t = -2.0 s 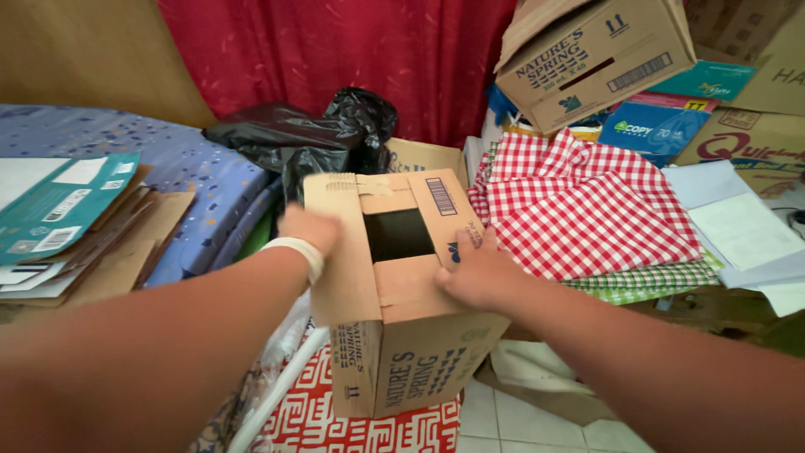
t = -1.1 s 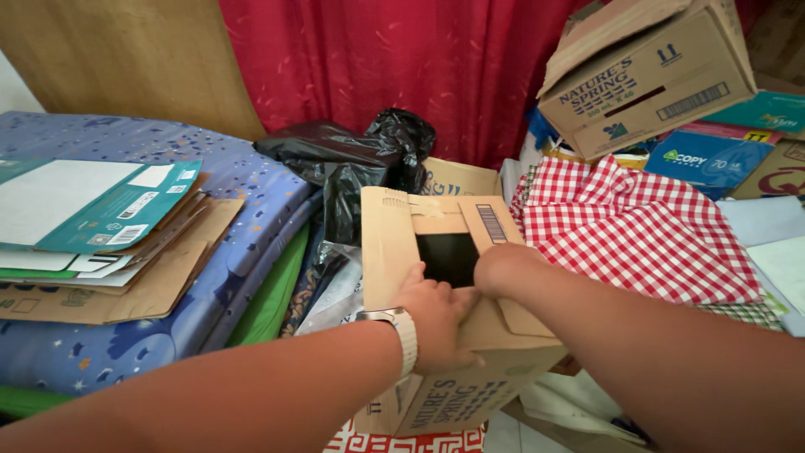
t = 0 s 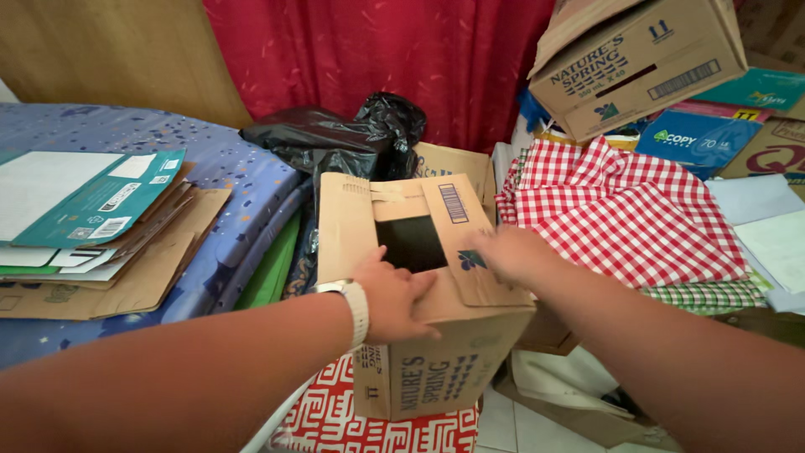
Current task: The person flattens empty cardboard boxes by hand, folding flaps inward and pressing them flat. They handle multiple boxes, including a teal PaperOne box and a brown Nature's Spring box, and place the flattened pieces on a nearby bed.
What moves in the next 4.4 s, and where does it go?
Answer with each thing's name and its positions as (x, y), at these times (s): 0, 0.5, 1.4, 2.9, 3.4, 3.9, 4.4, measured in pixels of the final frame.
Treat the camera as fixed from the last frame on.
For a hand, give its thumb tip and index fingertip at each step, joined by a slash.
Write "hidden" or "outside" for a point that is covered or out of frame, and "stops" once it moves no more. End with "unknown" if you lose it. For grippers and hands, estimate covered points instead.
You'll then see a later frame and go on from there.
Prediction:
brown Nature's Spring cardboard box: (418, 296) (430, 298) (456, 302) (440, 283) (444, 276) (428, 289) (447, 295)
left hand: (432, 338)/(426, 273) (452, 354)/(454, 281) (475, 362)/(461, 304) (444, 281)/(409, 205) (433, 285)/(387, 218) (394, 292)/(372, 258) (399, 258)/(402, 211)
right hand: (474, 247)/(483, 261) (484, 291)/(500, 256) (522, 271)/(528, 255) (470, 211)/(470, 206) (479, 198)/(485, 192) (491, 207)/(482, 221) (523, 211)/(526, 218)

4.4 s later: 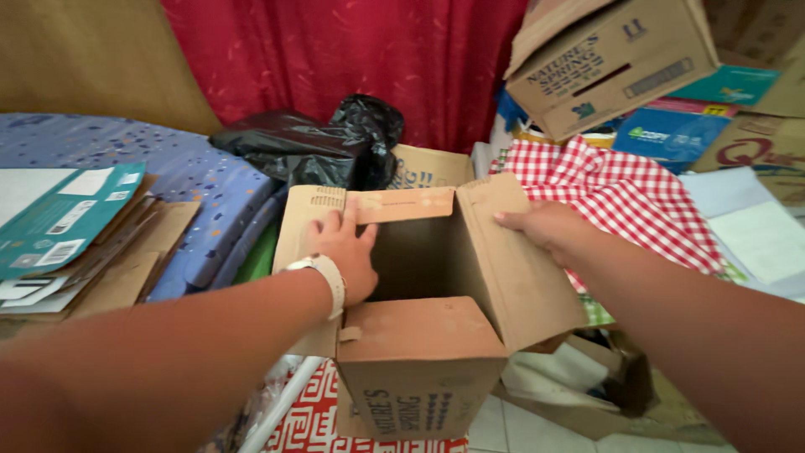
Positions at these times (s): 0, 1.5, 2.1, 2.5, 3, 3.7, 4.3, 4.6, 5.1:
brown Nature's Spring cardboard box: (421, 308) (426, 302) (418, 290) (423, 310) (420, 310) (406, 290) (413, 260) (400, 275) (391, 295)
left hand: (369, 272)/(372, 222) (360, 226)/(368, 222) (360, 172)/(339, 182) (368, 194)/(354, 201) (412, 284)/(405, 243) (421, 255)/(380, 255) (265, 157)/(265, 167) (223, 206)/(217, 206) (196, 297)/(201, 309)
right hand: (497, 217)/(501, 224) (520, 343)/(522, 335) (554, 384)/(516, 354) (573, 443)/(510, 376) (548, 351)/(520, 315) (532, 237)/(552, 200) (660, 308)/(637, 319) (608, 319)/(609, 311) (577, 243)/(603, 232)

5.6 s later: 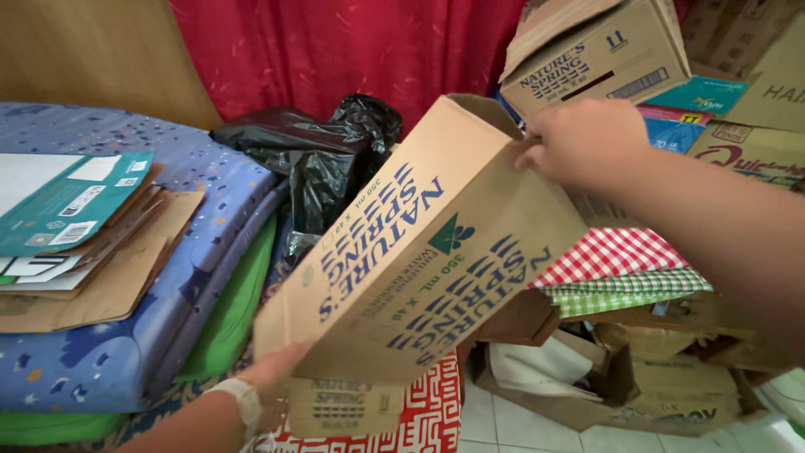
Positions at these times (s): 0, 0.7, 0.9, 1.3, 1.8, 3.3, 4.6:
brown Nature's Spring cardboard box: (415, 258) (397, 275) (404, 278) (403, 280) (384, 285) (396, 293) (448, 204)
left hand: (310, 345)/(331, 354) (439, 174)/(443, 161) (458, 184)/(464, 175) (458, 192)/(454, 193) (415, 190)/(414, 190) (412, 262)/(414, 188) (522, 109)/(493, 19)
right hand: (518, 165)/(536, 150) (484, 190)/(499, 184) (485, 194)/(497, 188) (479, 204)/(488, 200) (474, 235)/(473, 231) (445, 302)/(447, 303) (574, 123)/(562, 115)

